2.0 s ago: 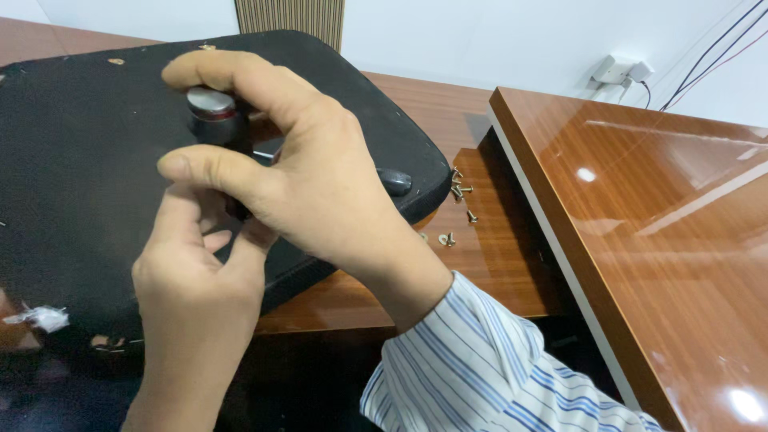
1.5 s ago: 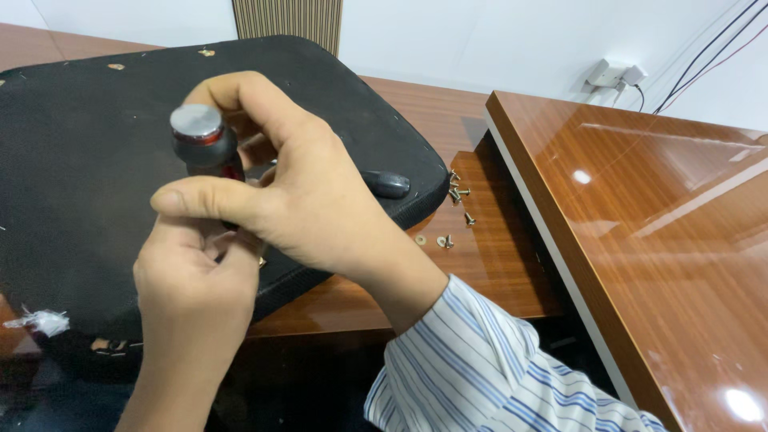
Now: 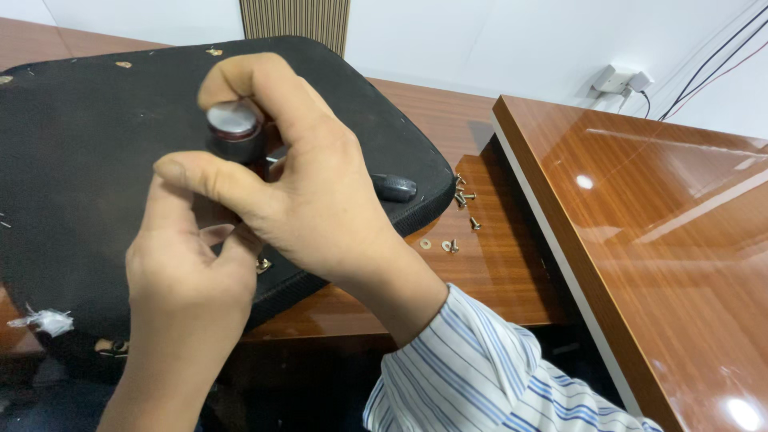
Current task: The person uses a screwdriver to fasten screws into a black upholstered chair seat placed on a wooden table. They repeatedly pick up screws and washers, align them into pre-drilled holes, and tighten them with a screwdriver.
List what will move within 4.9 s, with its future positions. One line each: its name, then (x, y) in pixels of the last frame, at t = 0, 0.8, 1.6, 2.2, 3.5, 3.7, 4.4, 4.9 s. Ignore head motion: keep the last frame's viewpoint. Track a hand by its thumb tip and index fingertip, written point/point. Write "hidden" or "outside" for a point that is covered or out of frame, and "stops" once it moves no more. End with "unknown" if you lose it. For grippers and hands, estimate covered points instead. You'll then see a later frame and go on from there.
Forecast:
red and black screwdriver: (241, 154) (224, 155) (224, 148) (218, 139) (223, 155) (227, 149) (229, 151) (243, 150)
left hand: (257, 210)/(231, 170) (228, 204)/(218, 167) (245, 213)/(234, 179) (255, 210)/(229, 182) (245, 203)/(212, 163) (253, 207)/(218, 168) (252, 209)/(235, 188) (247, 213)/(251, 190)
right hand: (183, 169)/(212, 116) (220, 174)/(213, 103) (203, 172)/(232, 108) (198, 164)/(196, 96) (187, 182)/(159, 105) (211, 173)/(173, 85) (223, 169)/(195, 79) (213, 172)/(231, 81)

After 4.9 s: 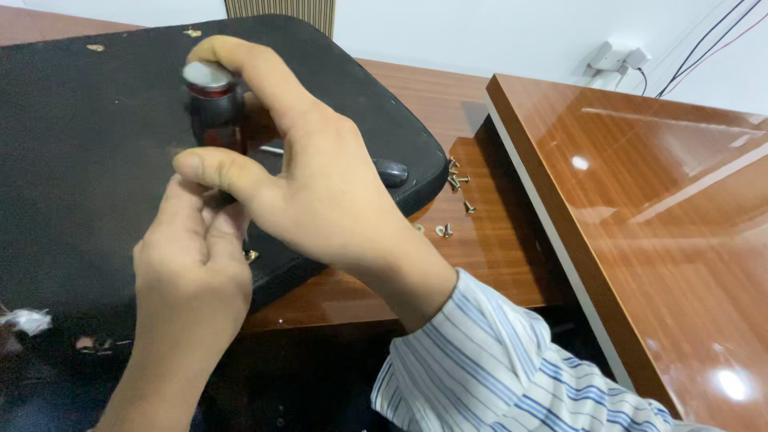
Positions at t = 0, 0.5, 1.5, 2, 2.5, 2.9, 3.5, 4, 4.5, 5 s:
red and black screwdriver: (223, 139) (187, 139) (201, 141) (202, 140) (225, 135) (211, 133) (229, 133) (227, 131) (221, 163) (288, 166)
left hand: (232, 205)/(235, 181) (222, 207)/(231, 181) (240, 203)/(234, 188) (251, 190)/(249, 173) (266, 176)/(272, 200) (281, 136)/(229, 130) (236, 159)/(257, 168) (248, 140)/(234, 136) (223, 148)/(243, 137) (313, 175)/(291, 166)
right hand: (189, 163)/(204, 65) (198, 163)/(171, 67) (190, 177)/(155, 87) (162, 178)/(140, 84) (209, 181)/(176, 84) (201, 174)/(181, 86) (166, 180)/(176, 106) (181, 169)/(177, 89) (156, 180)/(164, 97) (253, 136)/(278, 77)

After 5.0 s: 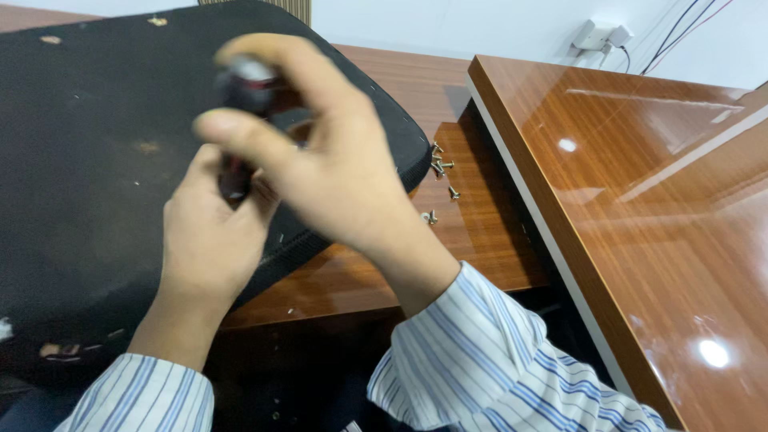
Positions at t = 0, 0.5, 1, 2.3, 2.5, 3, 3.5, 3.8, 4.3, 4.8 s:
red and black screwdriver: (238, 162) (184, 140) (204, 160) (182, 176) stops
black-handled screwdriver: (313, 154) (313, 154) (317, 156) (256, 178) (247, 178) (194, 166) (94, 97) (83, 97) (92, 90) (126, 110)
left hand: (286, 170)/(264, 162) (168, 175)/(140, 152) (164, 198)/(155, 173) (204, 244)/(212, 242) (202, 243)/(212, 243) (199, 247)/(209, 248) (221, 178)/(187, 147) (195, 161)/(181, 168) (202, 162)/(194, 170) (200, 99)/(181, 125)
right hand: (212, 131)/(236, 68) (408, 179)/(417, 162) (349, 183)/(357, 149) (258, 123)/(279, 60) (247, 121)/(268, 56) (159, 124)/(135, 20) (155, 147)/(93, 14) (79, 160)/(20, 19) (64, 161)/(19, 27) (91, 158)/(56, 37)

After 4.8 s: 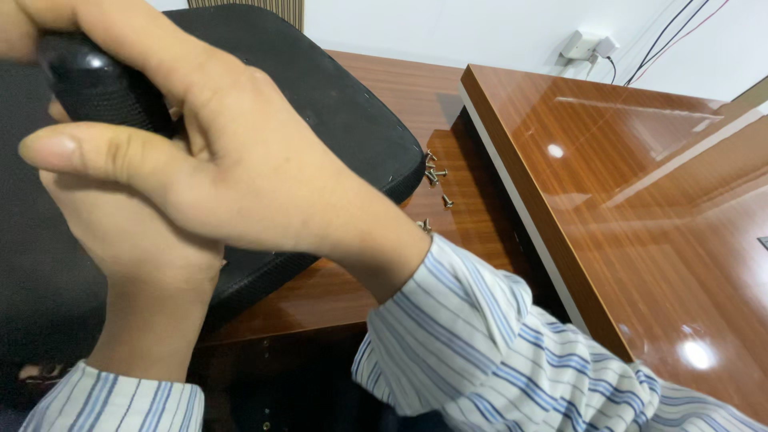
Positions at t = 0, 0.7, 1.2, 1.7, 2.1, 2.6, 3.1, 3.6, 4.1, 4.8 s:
black-handled screwdriver: (126, 106) (156, 107) (148, 93) (135, 92) (102, 97) (229, 150) (237, 166) (225, 166) (216, 166) (203, 166)
left hand: (200, 96)/(179, 123) (217, 148)/(222, 147) (172, 106)/(187, 121) (204, 114)/(180, 114) (206, 110)/(180, 92) (240, 215)/(222, 194) (175, 221)/(172, 194) (213, 230)/(234, 217) (214, 239)/(235, 226) (216, 246)/(234, 233)
right hand: (86, 154)/(52, 28) (65, 175)/(54, 62) (82, 149)/(76, 48) (40, 164)/(45, 71) (62, 161)/(72, 79) (197, 118)/(213, 69) (216, 130)/(241, 93) (207, 128)/(208, 98) (194, 120)/(184, 85) (172, 116)/(174, 93)

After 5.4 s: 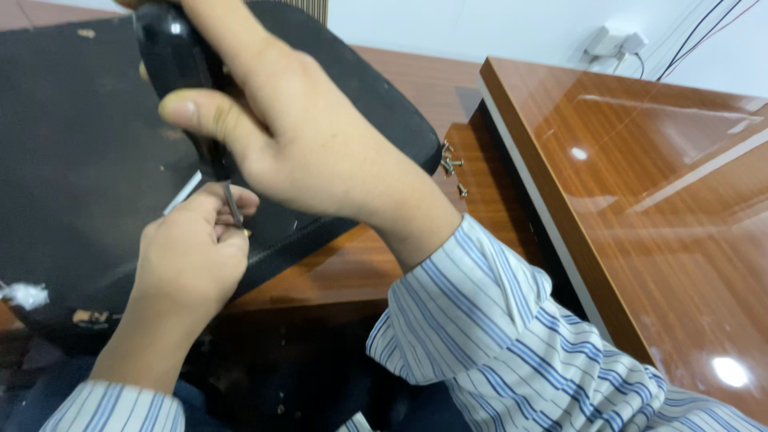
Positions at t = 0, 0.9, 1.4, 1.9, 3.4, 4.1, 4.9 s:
red and black screwdriver: (196, 178) (196, 178) (196, 178) (196, 178) (196, 178) (196, 178) (294, 140)
black-handled screwdriver: (206, 144) (120, 98) (185, 73) (248, 137) (143, 89) (265, 43) (335, 128)
left hand: (235, 224)/(252, 203) (201, 118)/(207, 158) (224, 85)/(194, 85) (244, 237)/(244, 219) (245, 129)/(209, 141) (219, 184)/(172, 132) (239, 241)/(243, 255)
right hand: (188, 117)/(170, 12) (118, 123)/outside (188, 124)/(170, 16) (247, 73)/(245, 34) (175, 115)/(138, 28) (269, 88)/(271, 17) (210, 192)/(237, 134)

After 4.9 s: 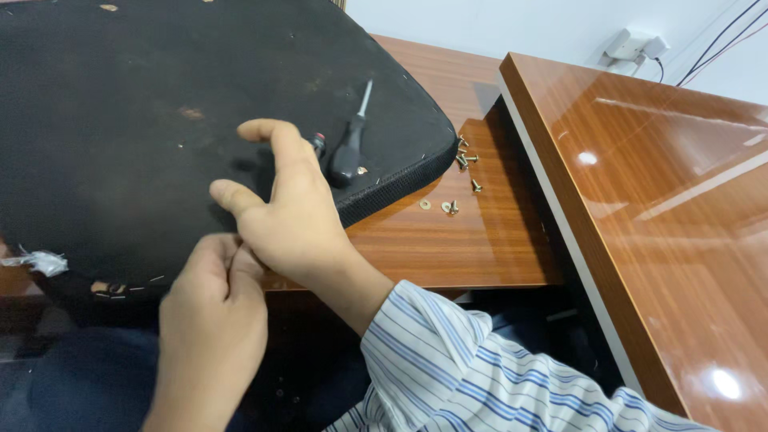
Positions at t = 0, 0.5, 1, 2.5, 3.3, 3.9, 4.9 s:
red and black screwdriver: (316, 146) (245, 171) (333, 166) (401, 185) (392, 186) stops
black-handled screwdriver: (353, 134) (343, 108) (307, 95) stops
black upholstered chair seat: (144, 118) (144, 118) (144, 118) (208, 118) (200, 117) stops
long metal screw: hidden hidden hidden (447, 155) (439, 167) (433, 176) (392, 215)
left hand: (251, 242)/(254, 257) (218, 229)/(245, 239) (271, 244)/(277, 230) (286, 224)/(283, 209) (284, 220)/(285, 213) (294, 215)/(298, 203) (373, 213)/(376, 219)
right hand: (226, 192)/(255, 135) (329, 161)/(303, 133) (321, 189)/(329, 166) (386, 194)/(406, 181) (441, 163)/(430, 146) (423, 179)/(425, 166) (383, 221)/(382, 213)

